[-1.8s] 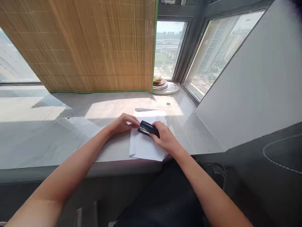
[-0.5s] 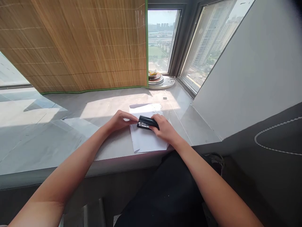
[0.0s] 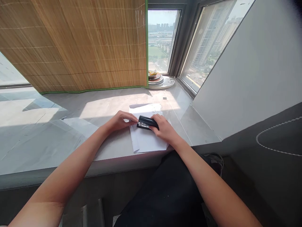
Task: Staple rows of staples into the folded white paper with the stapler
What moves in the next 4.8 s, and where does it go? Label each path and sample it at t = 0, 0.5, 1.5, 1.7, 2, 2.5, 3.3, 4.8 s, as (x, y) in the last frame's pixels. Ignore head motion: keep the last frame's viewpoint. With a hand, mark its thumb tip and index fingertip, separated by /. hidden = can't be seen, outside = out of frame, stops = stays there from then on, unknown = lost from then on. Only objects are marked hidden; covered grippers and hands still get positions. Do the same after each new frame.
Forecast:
black stapler: (148, 123) (147, 122) (180, 122) (173, 121) (169, 122) (165, 122) (164, 123) (166, 120)
folded white paper: (148, 132) (148, 132) (150, 129) (148, 131) (141, 130) stops
left hand: (136, 124)/(139, 123) (137, 123)/(138, 118) (143, 131)/(149, 126) (144, 134)/(155, 129) (148, 137)/(156, 132) (150, 137)/(160, 130) (150, 137)/(160, 129) (149, 137)/(159, 127)
right hand: (151, 126)/(150, 123) (152, 125)/(150, 121) (182, 122)/(176, 116) (175, 122)/(171, 116) (171, 122)/(163, 115) (168, 122)/(159, 116) (169, 127)/(156, 119) (171, 122)/(164, 113)

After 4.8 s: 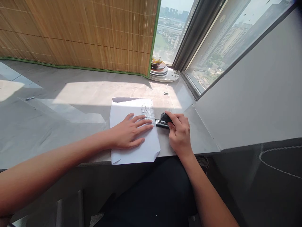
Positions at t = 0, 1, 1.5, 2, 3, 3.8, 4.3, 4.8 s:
black stapler: (166, 121) (174, 123) (178, 123) (166, 124) (163, 124) (173, 119) (123, 120) (159, 115)
folded white paper: (134, 131) (134, 131) (134, 131) (134, 131) (134, 131) (134, 131) (132, 133) (165, 128)
right hand: (172, 123)/(165, 112) (180, 122)/(177, 111) (184, 122)/(183, 111) (172, 125)/(162, 117) (162, 131)/(151, 119) (174, 122)/(176, 114) (125, 128)/(125, 124) (159, 121)/(163, 115)

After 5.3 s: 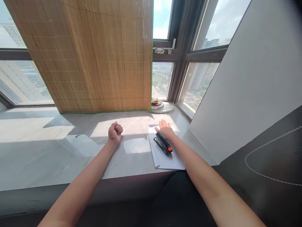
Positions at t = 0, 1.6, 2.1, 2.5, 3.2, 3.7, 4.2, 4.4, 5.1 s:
black stapler: (163, 144) (163, 144) (106, 150) (116, 141) (142, 141) (142, 141) (144, 143) (144, 141) (141, 142)
folded white paper: (165, 148) (165, 148) (165, 148) (122, 150) (140, 149) (141, 155) (146, 159) (149, 162) (149, 162)
left hand: (119, 123)/(113, 131) (93, 139)/(92, 134) (94, 139)/(92, 134) (93, 139)/(91, 134) (130, 148)/(134, 142) (135, 151)/(135, 144) (136, 151)/(134, 144) (136, 152)/(134, 144) (128, 144)/(128, 136)
right hand: (156, 128)/(159, 122) (151, 129)/(150, 136) (107, 148)/(113, 147) (114, 150)/(119, 148) (145, 146)/(142, 140) (146, 145)/(142, 139) (154, 138)/(152, 140) (152, 140)/(151, 141) (142, 147)/(142, 140)

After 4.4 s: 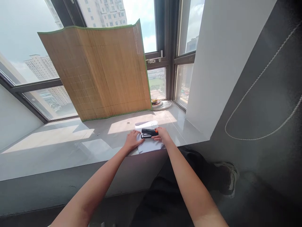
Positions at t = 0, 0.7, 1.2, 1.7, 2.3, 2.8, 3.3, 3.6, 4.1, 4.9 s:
black stapler: (150, 133) (147, 133) (138, 133) (137, 134) (141, 132) (146, 132) (147, 133) (147, 134) (150, 136) (150, 136)
left hand: (144, 139)/(141, 134) (136, 132)/(135, 128) (126, 133)/(132, 131) (128, 134)/(132, 129) (131, 134)/(132, 129) (133, 132)/(136, 131) (141, 135)/(141, 139) (140, 134)/(141, 139) (134, 129)/(136, 132) (129, 131)/(130, 131)
right hand: (155, 129)/(154, 130) (147, 135)/(147, 130) (141, 135)/(136, 136) (140, 136)/(135, 137) (143, 135)/(138, 136) (148, 134)/(147, 130) (142, 135)/(142, 135) (144, 134)/(143, 136) (166, 122)/(164, 121) (163, 122)/(161, 120)

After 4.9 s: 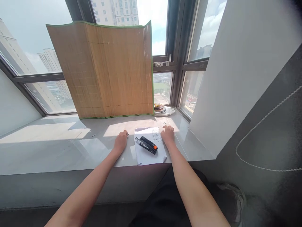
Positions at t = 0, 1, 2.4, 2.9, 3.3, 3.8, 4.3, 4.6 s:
black stapler: (148, 145) (144, 144) (145, 146) (139, 145) (154, 143) (169, 140) (167, 138) (166, 138)
left hand: (126, 135)/(128, 136) (134, 142)/(136, 141) (136, 146)/(136, 141) (134, 143)/(133, 139) (147, 144)/(147, 141) (157, 152)/(163, 144) stops
right hand: (164, 131)/(162, 128) (146, 146)/(143, 143) (144, 147)/(140, 142) (138, 147)/(135, 142) unknown

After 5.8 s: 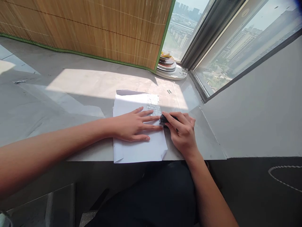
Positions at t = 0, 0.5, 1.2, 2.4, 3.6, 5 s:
black stapler: (169, 120) (171, 120) (178, 118) (172, 125) (108, 117) (147, 123)
left hand: (149, 140)/(163, 130) (150, 140)/(162, 130) (150, 140)/(162, 126) (122, 77)/(110, 89) (56, 37)/(66, 68) (135, 112)/(139, 108)
right hand: (169, 123)/(161, 111) (167, 124)/(157, 114) (177, 119)/(180, 108) (182, 115)/(184, 113) (97, 89)/(111, 75) (152, 128)/(147, 120)

